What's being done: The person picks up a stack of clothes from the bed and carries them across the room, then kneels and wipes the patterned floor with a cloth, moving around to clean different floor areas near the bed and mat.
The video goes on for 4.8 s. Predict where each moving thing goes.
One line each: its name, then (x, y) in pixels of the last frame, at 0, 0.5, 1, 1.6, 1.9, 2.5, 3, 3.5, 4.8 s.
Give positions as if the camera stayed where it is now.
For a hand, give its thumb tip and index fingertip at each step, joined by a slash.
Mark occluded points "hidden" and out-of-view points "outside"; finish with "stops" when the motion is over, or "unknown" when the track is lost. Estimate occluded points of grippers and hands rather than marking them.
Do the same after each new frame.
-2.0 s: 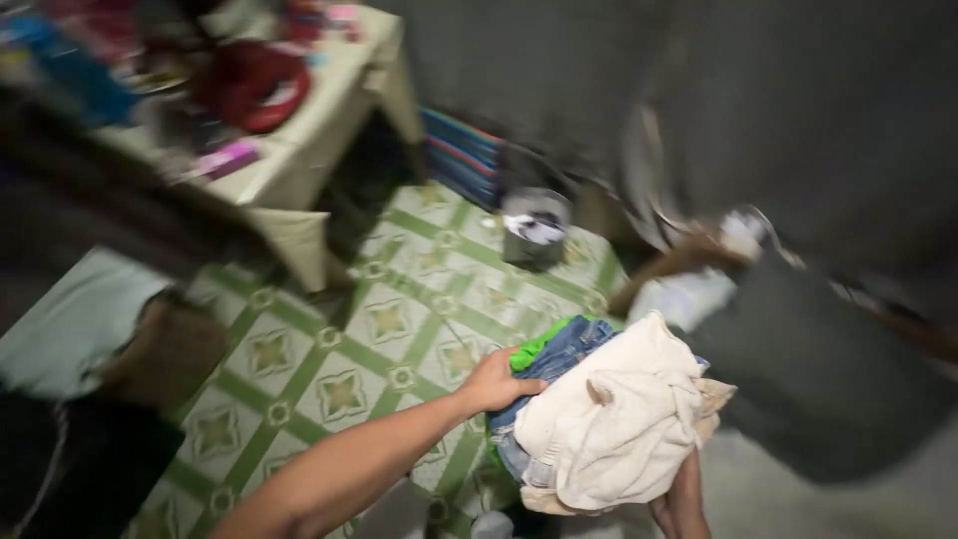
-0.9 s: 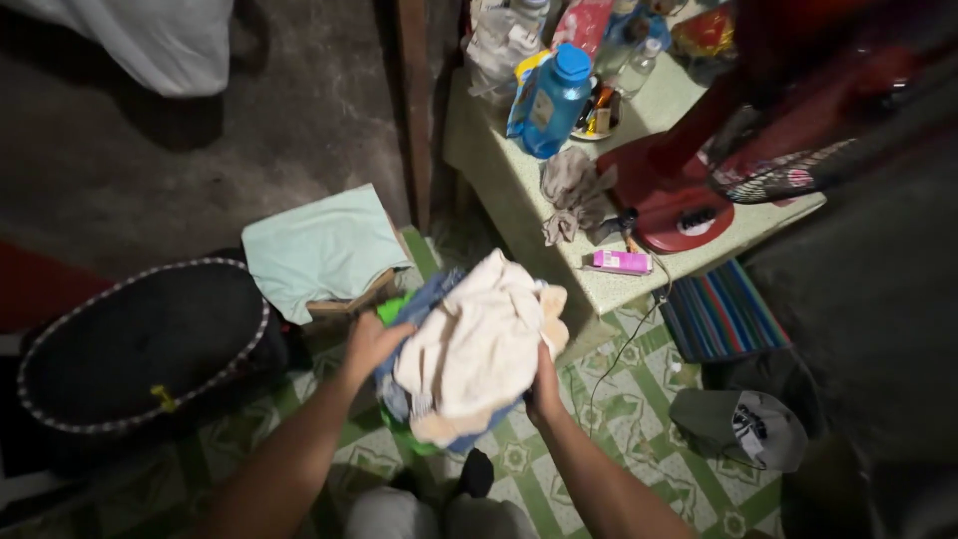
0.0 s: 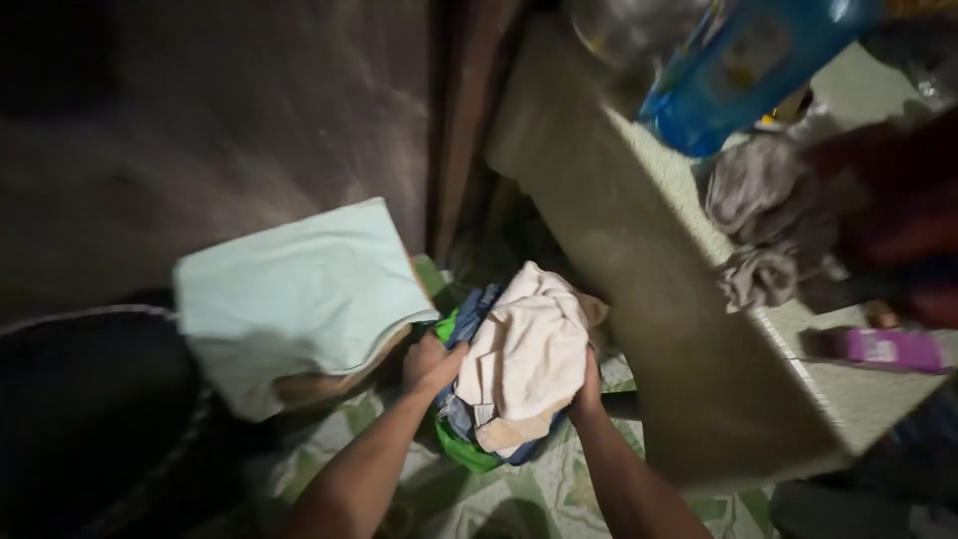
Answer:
stack of clothes: (516, 364) (495, 359) (487, 354) (497, 359) (512, 360) (507, 362) (494, 355) (494, 353) (462, 307)
left hand: (468, 341)/(445, 336) (468, 344)/(440, 336) (457, 332)/(424, 326) (477, 356)/(451, 316) (509, 349)/(502, 340) (492, 350)/(472, 327) (494, 341)/(474, 308) (493, 348)/(463, 307) (617, 505)/(606, 443)
right hand: (586, 336)/(562, 322) (553, 321)/(533, 324) (529, 344)/(517, 355) (527, 356)/(499, 360) (531, 365)/(508, 367) (531, 367)/(519, 361) (502, 370)/(520, 363) (514, 375)/(491, 363) (616, 450)/(558, 427)

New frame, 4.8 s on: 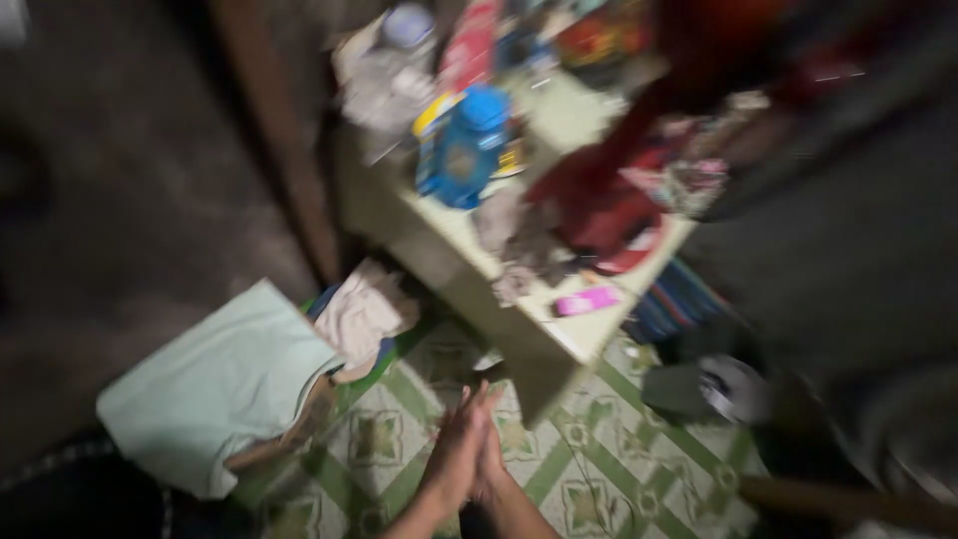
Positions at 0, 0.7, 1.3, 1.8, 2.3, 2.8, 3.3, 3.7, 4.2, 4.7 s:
grayish-pink rag: (506, 225) (506, 225) (506, 225) (506, 225) (506, 225) (521, 251) (541, 249) (542, 242) (935, 437) outside
left hand: (478, 432)/(473, 397) outside outside outside (555, 450)/(551, 435) (512, 270)/(491, 234) (509, 205)/(495, 220) (490, 132)/(481, 134) (897, 443)/(844, 436) outside
right hand: (484, 398)/(448, 398) outside outside outside outside outside/(749, 537) (748, 530)/(730, 524) (733, 479)/(713, 463) (897, 535)/(892, 427) outside

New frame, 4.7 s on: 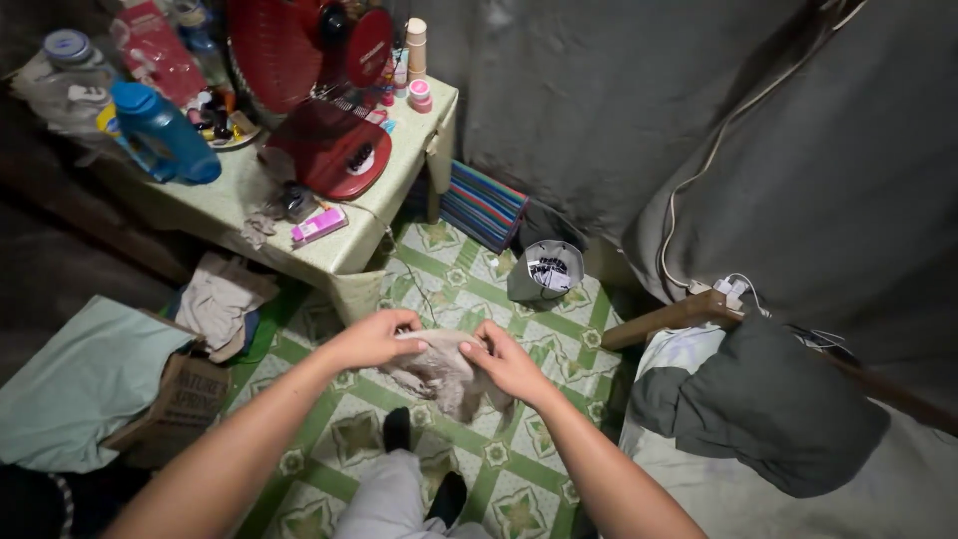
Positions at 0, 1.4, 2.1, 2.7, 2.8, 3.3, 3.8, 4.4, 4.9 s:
grayish-pink rag: (446, 374) (512, 274) (488, 329) (571, 336) (588, 338) (691, 346) (664, 260) (731, 215) (781, 165)
fan power cord: (419, 292) (419, 267) (419, 284) (428, 225) (426, 219) (570, 153) (673, 180) (695, 154) outside
left hand: (424, 349)/(417, 344) (449, 288)/(452, 279) (487, 299)/(483, 298) (536, 258)/(552, 223) (578, 268)/(586, 240) (574, 159)/(576, 142) (693, 146)/(682, 142) (730, 133)/(728, 122) outside
right hand: (464, 346)/(476, 349) (528, 279)/(528, 283) (493, 332)/(493, 309) (571, 265)/(577, 281) (583, 258)/(590, 269) (671, 263)/(676, 273) (691, 228)/(694, 229) (717, 137)/(708, 141) (828, 125)/(815, 127)

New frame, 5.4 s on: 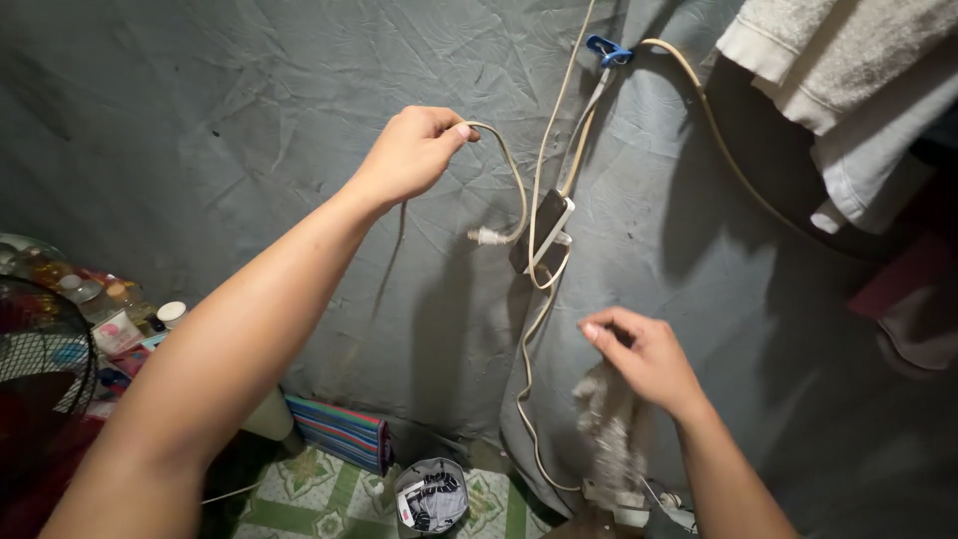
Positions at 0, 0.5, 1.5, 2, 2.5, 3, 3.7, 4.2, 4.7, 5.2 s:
grayish-pink rag: (614, 427) (576, 330) (584, 399) (468, 458) outside outside outside outside outside outside
fan power cord: (401, 232) (439, 282) (385, 449) (385, 449) (385, 449) (385, 449) hidden hidden hidden hidden
left hand: (469, 126)/(472, 129) (542, 127)/(557, 148) (454, 320)/(451, 303) (432, 475)/(447, 422) outside/(317, 531) outside outside outside outside outside
right hand: (591, 332)/(585, 326) (581, 204)/(593, 175) (566, 322)/(576, 322) (470, 453)/(460, 435) (403, 536)/(402, 526) outside outside outside outside outside

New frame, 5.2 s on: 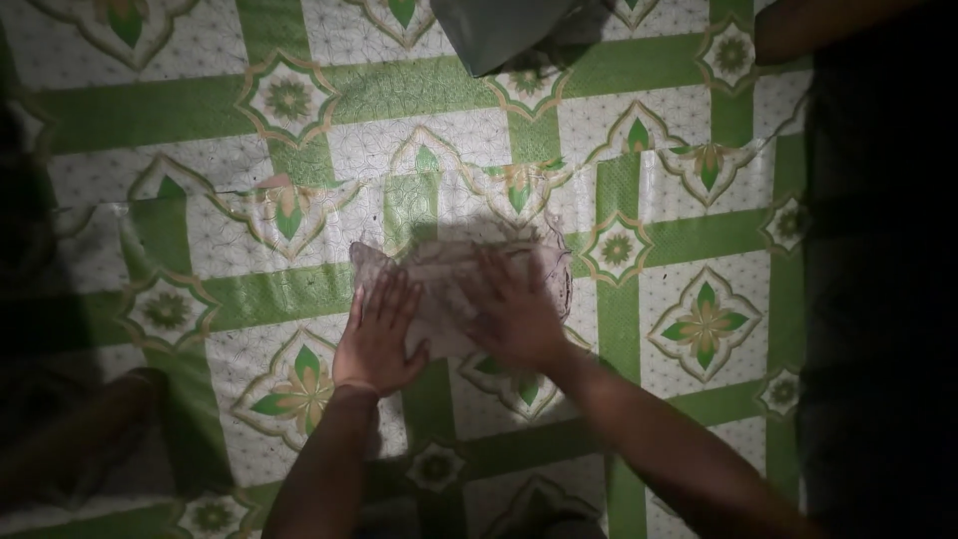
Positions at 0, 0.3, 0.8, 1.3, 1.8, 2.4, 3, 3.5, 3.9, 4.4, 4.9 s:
grayish-pink rag: (461, 287) (464, 286) (479, 364) (510, 333) (485, 270) (433, 314) (501, 307) (582, 193) (370, 174) (470, 285) (459, 153)
left hand: (428, 341)/(415, 279) (436, 355)/(426, 288) (432, 302)/(441, 315) (434, 335)/(410, 283) (400, 365)/(385, 316) (392, 366)/(367, 314) (412, 328)/(383, 276) (418, 310)/(392, 259) (419, 313)/(387, 264) (418, 313)/(387, 262) (417, 309)/(390, 255)
right hand: (469, 327)/(460, 274) (509, 323)/(499, 278) (542, 283)/(539, 298) (513, 328)/(525, 281) (463, 285)/(474, 230) (413, 332)/(431, 277) (468, 312)/(493, 262) (530, 181)/(577, 140) (342, 199)/(342, 144) (442, 322)/(432, 272) (428, 178)/(430, 127)

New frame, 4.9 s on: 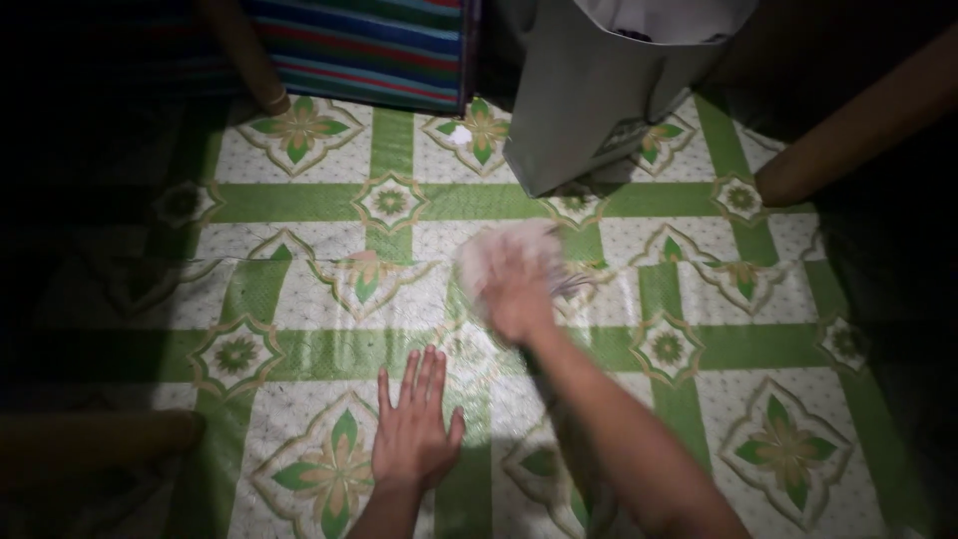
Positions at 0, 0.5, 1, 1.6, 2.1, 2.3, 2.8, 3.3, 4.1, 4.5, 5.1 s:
grayish-pink rag: (512, 266) (491, 273) (480, 215) (472, 232) stops
left hand: (459, 411)/(440, 349) (448, 348)/(431, 298) (445, 358)/(429, 303) (446, 347)/(426, 295) (439, 359)/(421, 298) (441, 335)/(431, 319) (544, 288)/(575, 295) (493, 285)/(499, 273) (507, 311)/(498, 261) (511, 306)/(501, 253) (522, 286)/(504, 244)
right hand: (482, 288)/(488, 248) (454, 299)/(459, 253) (447, 241)/(453, 205) (670, 51)/(697, 46) unknown

